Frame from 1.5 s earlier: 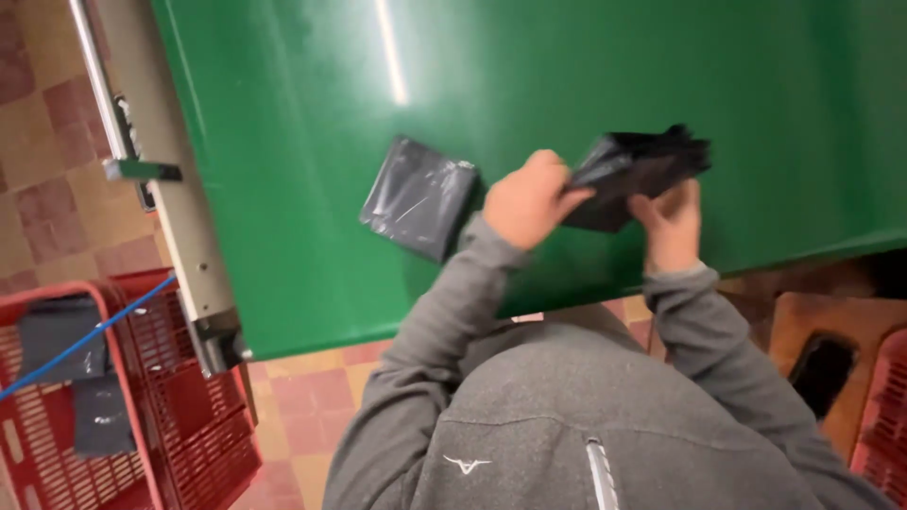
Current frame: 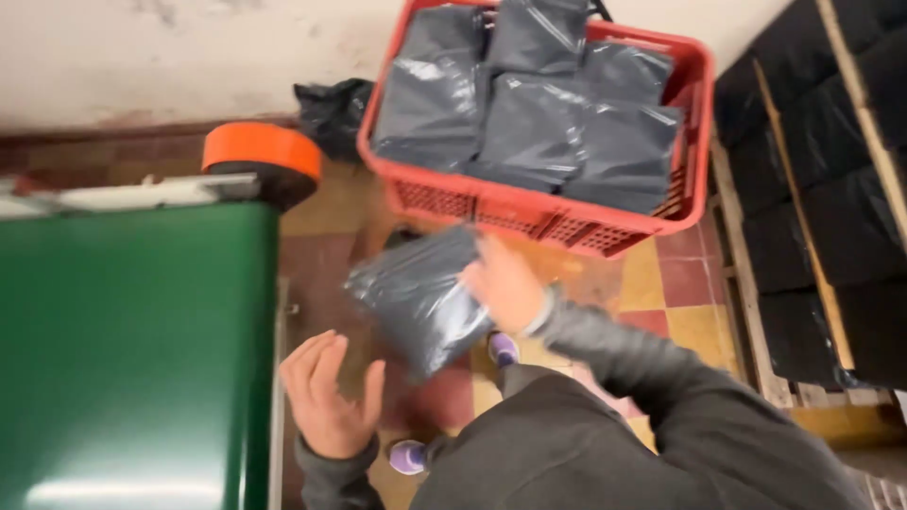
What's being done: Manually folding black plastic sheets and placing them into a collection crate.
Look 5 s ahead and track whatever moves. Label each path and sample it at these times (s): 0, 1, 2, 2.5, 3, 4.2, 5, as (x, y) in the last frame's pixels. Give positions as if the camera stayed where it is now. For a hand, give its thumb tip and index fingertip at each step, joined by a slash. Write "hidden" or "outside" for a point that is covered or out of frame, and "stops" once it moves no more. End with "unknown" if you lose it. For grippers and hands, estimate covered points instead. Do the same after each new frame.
left hand: (377, 357)/(341, 338) (365, 403)/(371, 425) outside outside outside outside outside

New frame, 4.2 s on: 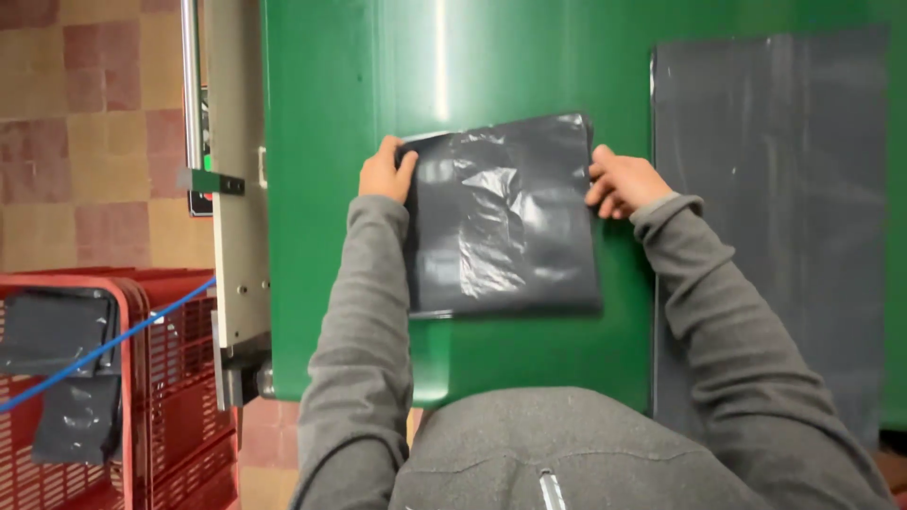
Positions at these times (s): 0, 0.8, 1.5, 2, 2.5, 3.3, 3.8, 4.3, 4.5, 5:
black plastic sheet: (499, 220) (490, 234) (474, 292) (480, 279) (502, 311) (519, 297) stops
black plastic sheet: (772, 227) (772, 227) (772, 227) (772, 227) (772, 227) (763, 265) (729, 260) (676, 219) (678, 230) (681, 227)
left hand: (415, 152)/(402, 144) (429, 200)/(477, 197) (410, 247)/(393, 215) (452, 303)/(440, 241) (464, 333)/(463, 329) (610, 427)/(659, 384) (720, 408)/(707, 399) (627, 141)/(616, 134) (633, 147)/(606, 132) (626, 204)/(654, 203)
right hand: (603, 145)/(593, 165) (540, 167)/(539, 149) (530, 340)/(527, 321) (499, 278)/(537, 234) (478, 360)/(471, 339) (669, 441)/(716, 399) (863, 427)/(851, 401) (782, 135)/(790, 115) (759, 146)/(772, 110) (791, 176)/(797, 153)

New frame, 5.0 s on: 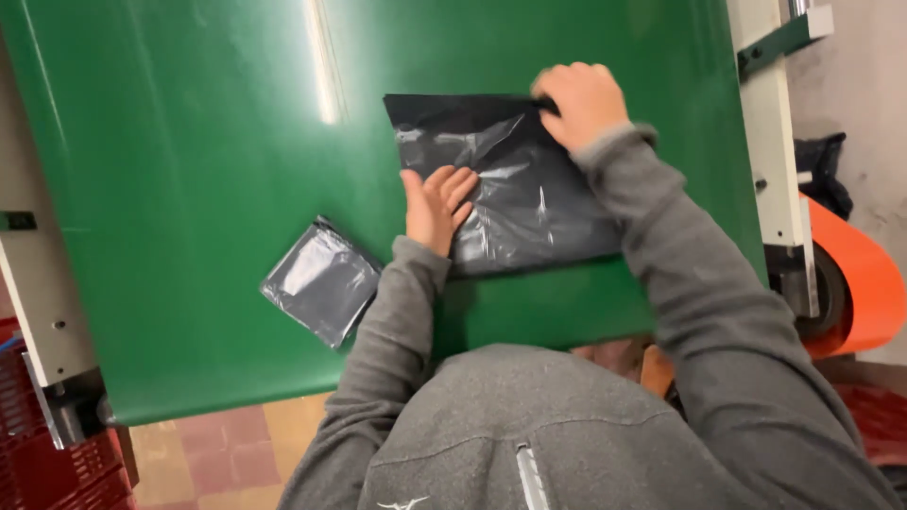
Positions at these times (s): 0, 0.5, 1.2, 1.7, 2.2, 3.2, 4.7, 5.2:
black plastic sheet: (322, 282) (322, 282) (322, 282) (322, 282) (338, 294) outside hidden hidden
black plastic sheet: (507, 184) (515, 227) (574, 223) (599, 230) (368, 254) (508, 448) hidden hidden
black plastic sheet: hidden hidden hidden hidden hidden hidden (177, 315) (159, 227)
left hand: (408, 172)/(454, 166) (461, 270)/(429, 229) (533, 198)/(530, 213) (553, 226)/(548, 218) (318, 252)/(299, 238) (514, 481)/(537, 489) (329, 383)/(296, 365) (287, 300)/(288, 287)
right hand: (545, 119)/(542, 97) (566, 260)/(557, 252) (595, 262)/(589, 247) (606, 262)/(606, 256) (385, 288)/(399, 256) (546, 478)/(572, 457) (418, 425)/(410, 392) (339, 215)/(363, 218)

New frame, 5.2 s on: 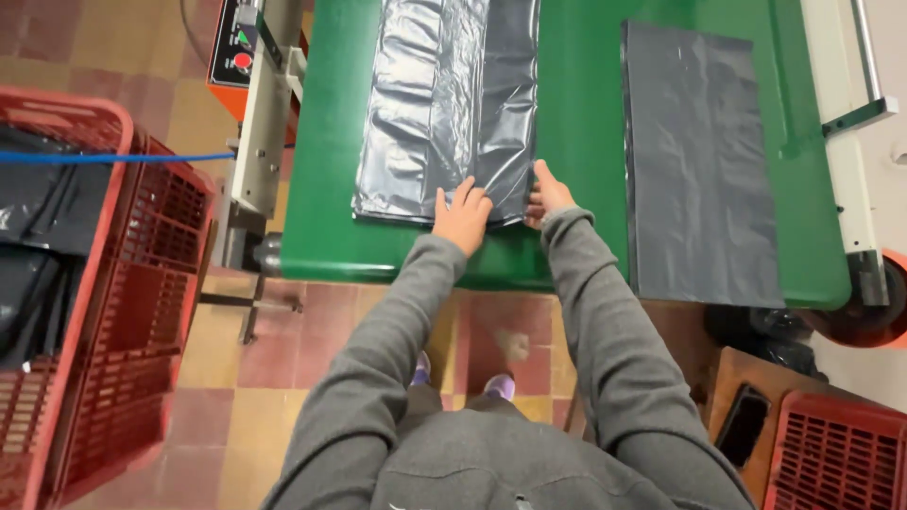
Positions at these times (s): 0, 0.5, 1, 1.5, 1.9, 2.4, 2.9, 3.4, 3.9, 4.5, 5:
black plastic sheet: (451, 102) (480, 112) (538, 83) (529, 89) (522, 92) (516, 121) (513, 144) (519, 145) (522, 183) (535, 165) (535, 165)
black plastic sheet: (700, 164) (700, 164) (700, 164) (700, 164) (700, 164) (700, 164) (700, 164) (700, 164) (700, 164) (677, 191) (663, 199)
left hand: (482, 214)/(487, 203) (432, 252)/(434, 220) (453, 88)/(447, 76) (451, 51)/(441, 36) (538, 114)/(534, 90) (386, 90)/(441, 107) (492, 162)/(497, 125) (432, 196)/(432, 187) (491, 159)/(473, 164) (625, 304)/(665, 278) (666, 190)/(660, 189)
right hand: (540, 162)/(531, 182) (545, 210)/(569, 168) (657, 112)/(617, 141) (561, 61)/(580, 29) (546, 87)/(550, 65) (560, 161)/(558, 154) (476, 145)/(494, 108) (487, 197)/(497, 151) (536, 206)/(529, 200) (695, 312)/(723, 261) (813, 231)/(811, 220)

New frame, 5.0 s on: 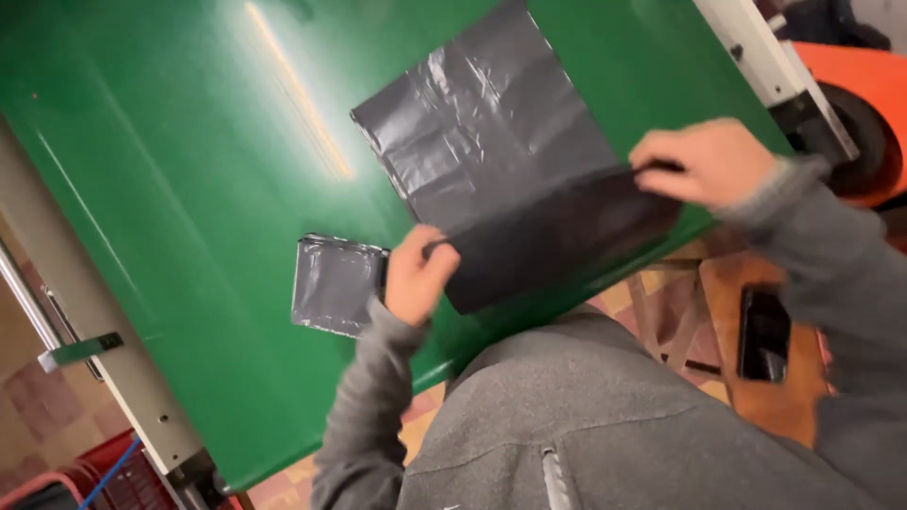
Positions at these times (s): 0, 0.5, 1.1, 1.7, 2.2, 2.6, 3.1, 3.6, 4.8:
black plastic sheet: (340, 285) (340, 285) (340, 285) (340, 285) (340, 285) (340, 285) (351, 287) (376, 329) outside
black plastic sheet: (510, 177) (491, 160) (496, 177) (511, 181) (564, 169) (592, 157) (381, 252) (387, 293) outside
left hand: (448, 249)/(446, 246) (376, 123)/(359, 121) (356, 202)/(412, 174) (487, 273)/(485, 261) (518, 160)/(505, 161) (519, 197)/(500, 189) (322, 268)/(295, 258) (364, 310)/(354, 295) (676, 402)/(684, 383)
right hand: (639, 185)/(634, 166) (483, 60)/(476, 26) (540, 145)/(530, 138) (516, 254)/(491, 233) (589, 193)/(574, 182) (581, 201)/(590, 179) (371, 296)/(376, 259) (380, 325)/(373, 267) outside

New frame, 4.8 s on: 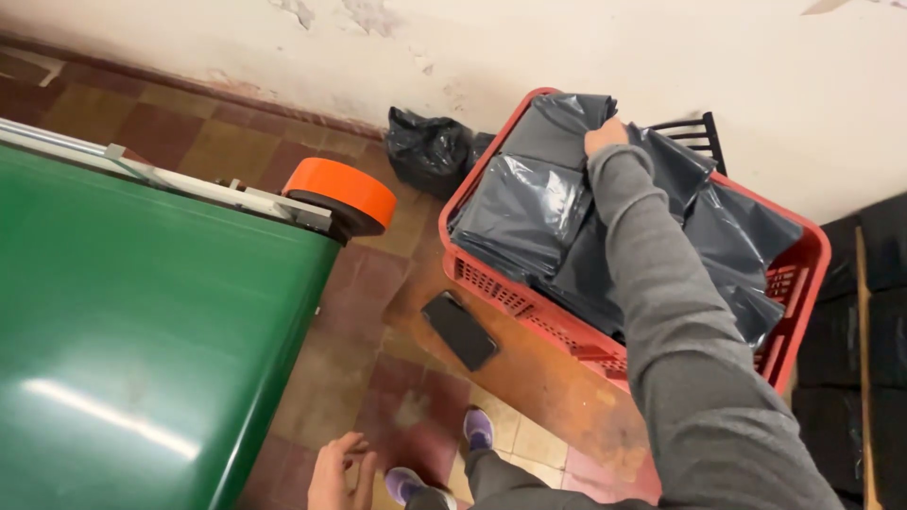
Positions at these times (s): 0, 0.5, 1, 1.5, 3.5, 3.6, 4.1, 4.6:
black plastic sheet: (561, 133) (541, 138) hidden hidden hidden hidden hidden hidden
black plastic sheet: (561, 127) (539, 133) hidden hidden hidden hidden hidden hidden
left hand: (371, 453)/(356, 435) (347, 491)/(333, 475) outside outside outside outside outside outside
right hand: (596, 129)/(612, 116) (545, 163)/(517, 142) (369, 292)/(340, 280) outside unknown

